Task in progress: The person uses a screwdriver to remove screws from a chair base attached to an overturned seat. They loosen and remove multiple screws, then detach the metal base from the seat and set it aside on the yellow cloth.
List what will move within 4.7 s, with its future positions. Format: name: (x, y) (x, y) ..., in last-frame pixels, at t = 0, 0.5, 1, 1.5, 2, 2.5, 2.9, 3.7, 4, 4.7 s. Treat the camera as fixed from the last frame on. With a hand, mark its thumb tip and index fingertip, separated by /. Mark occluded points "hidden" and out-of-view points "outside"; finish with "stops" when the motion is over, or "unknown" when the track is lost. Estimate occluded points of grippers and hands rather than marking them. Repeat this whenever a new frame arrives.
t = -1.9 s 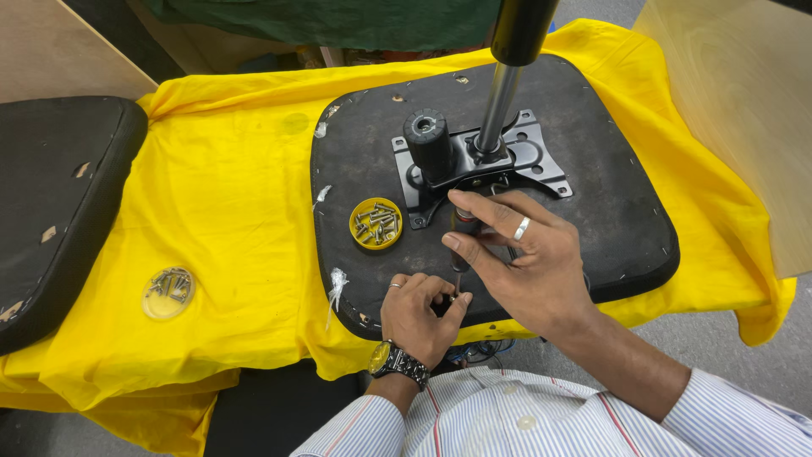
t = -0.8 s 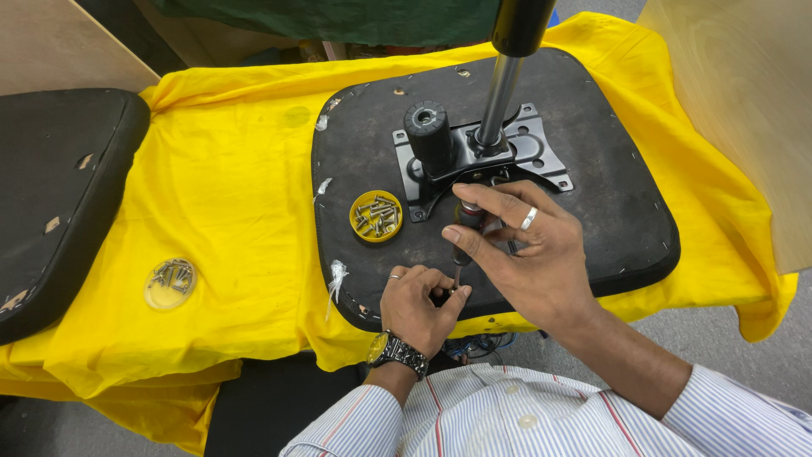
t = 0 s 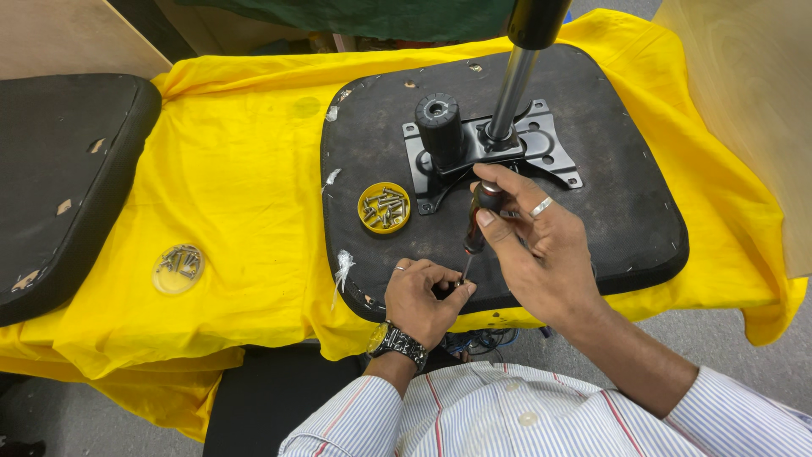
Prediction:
screwdriver with black and red handle: (478, 225) (477, 226) (478, 220) (479, 223) (479, 225) (478, 226) (476, 227) (463, 224) (459, 225) (460, 219)
right hand: (479, 218)/(478, 171) (476, 222)/(475, 173) (480, 216)/(482, 165) (474, 219)/(484, 168) (472, 223)/(482, 172) (465, 232)/(482, 174) (471, 226)/(479, 172) (455, 229)/(458, 183) (449, 231)/(451, 173) (458, 223)/(451, 167)

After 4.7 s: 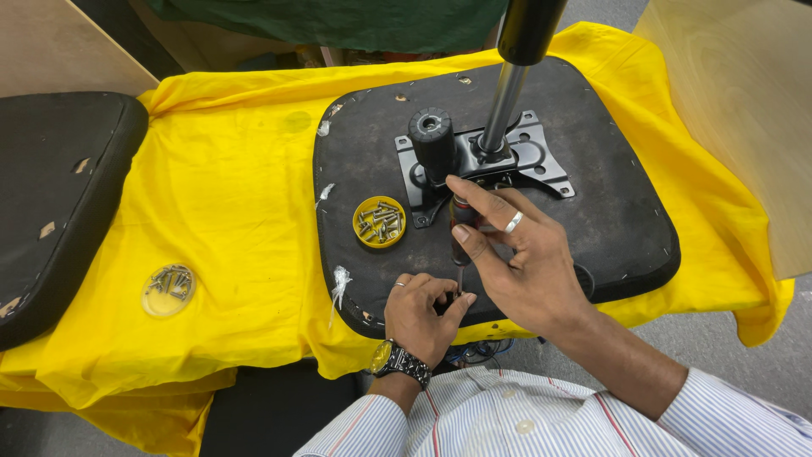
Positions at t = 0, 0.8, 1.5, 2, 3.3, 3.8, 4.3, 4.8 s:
left hand: (471, 301)/(455, 294) (473, 301)/(456, 294) (474, 303)/(456, 297) (475, 308)/(457, 302) (461, 315)/(462, 301) (468, 313)/(459, 302) stops
right hand: (459, 236)/(451, 181) (455, 236)/(447, 182) (445, 236)/(446, 189) (456, 237)/(448, 184) (454, 242)/(454, 197) (458, 255)/(454, 193) (463, 252)/(462, 186) (463, 239)/(460, 189)

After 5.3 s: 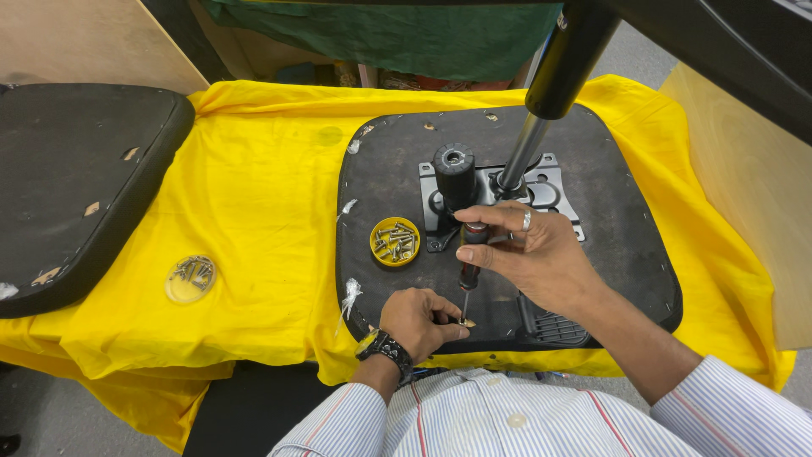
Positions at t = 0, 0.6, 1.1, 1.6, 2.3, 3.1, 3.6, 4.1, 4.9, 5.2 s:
right hand: (464, 255)/(456, 219) (472, 254)/(461, 211) (472, 255)/(460, 209) (464, 255)/(458, 211) (470, 251)/(464, 206) (464, 257)/(461, 220) (464, 258)/(458, 221) (453, 252)/(452, 213) (475, 251)/(476, 213) (477, 262)/(477, 217)

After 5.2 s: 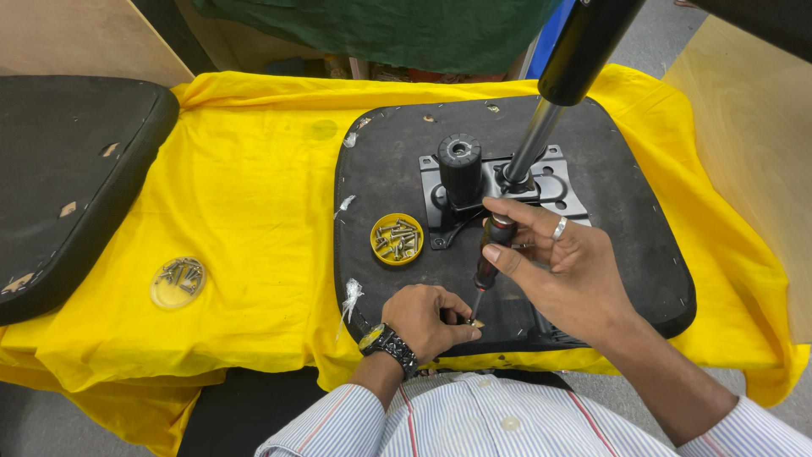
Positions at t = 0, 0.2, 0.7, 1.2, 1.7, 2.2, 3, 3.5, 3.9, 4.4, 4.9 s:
screwdriver with black and red handle: (492, 258) (497, 264) (515, 277) (515, 280) (499, 273) (494, 271) (491, 270) (496, 271) (498, 271) (497, 268) (494, 264)
right hand: (491, 256)/(490, 206) (488, 271)/(492, 225) (517, 276)/(528, 230) (517, 283)/(524, 232) (494, 279)/(500, 225) (485, 282)/(492, 227) (485, 277)/(488, 223) (488, 270)/(493, 225) (493, 277)/(499, 230) (496, 269)/(497, 220) (495, 264)/(493, 212)

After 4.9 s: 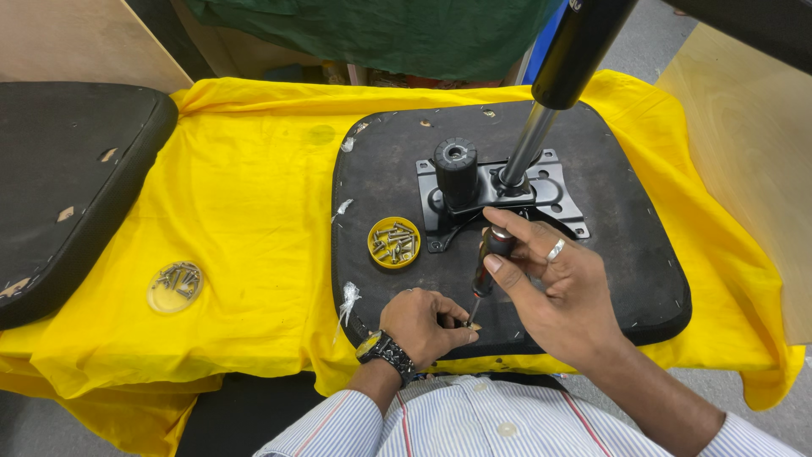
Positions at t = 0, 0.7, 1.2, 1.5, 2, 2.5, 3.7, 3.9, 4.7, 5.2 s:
right hand: (490, 266)/(488, 214) (488, 262)/(490, 212) (476, 271)/(480, 222) (482, 268)/(483, 217) (475, 267)/(482, 217) (481, 268)/(485, 222) (484, 264)/(481, 215) (469, 269)/(472, 220) (489, 253)/(490, 210) (488, 260)/(499, 209)

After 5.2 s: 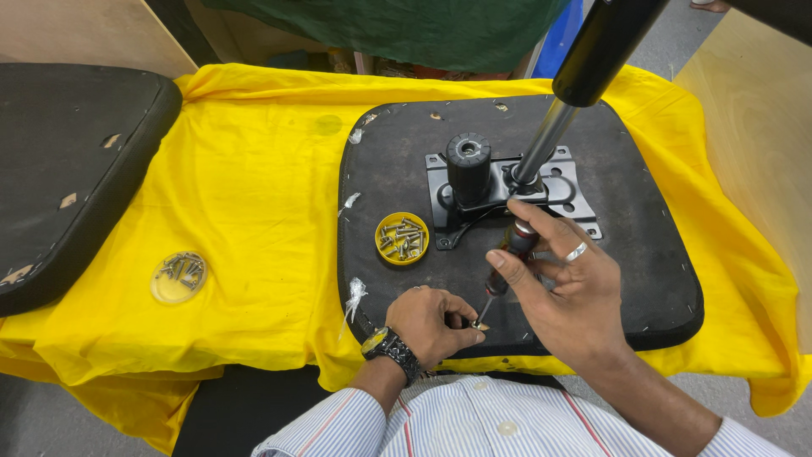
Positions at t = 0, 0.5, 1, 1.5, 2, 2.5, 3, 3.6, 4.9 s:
screwdriver with black and red handle: (506, 260) (501, 265) (502, 264) (503, 266) (511, 256) (545, 237) (539, 239) (553, 275) (558, 278)
right hand: (499, 260)/(512, 207) (489, 266)/(498, 218) (493, 267)/(504, 218) (500, 262)/(502, 222) (506, 249)/(517, 199) (549, 211)/(560, 171) (541, 211)/(551, 175) (524, 219)/(525, 201) (510, 245)/(529, 211)

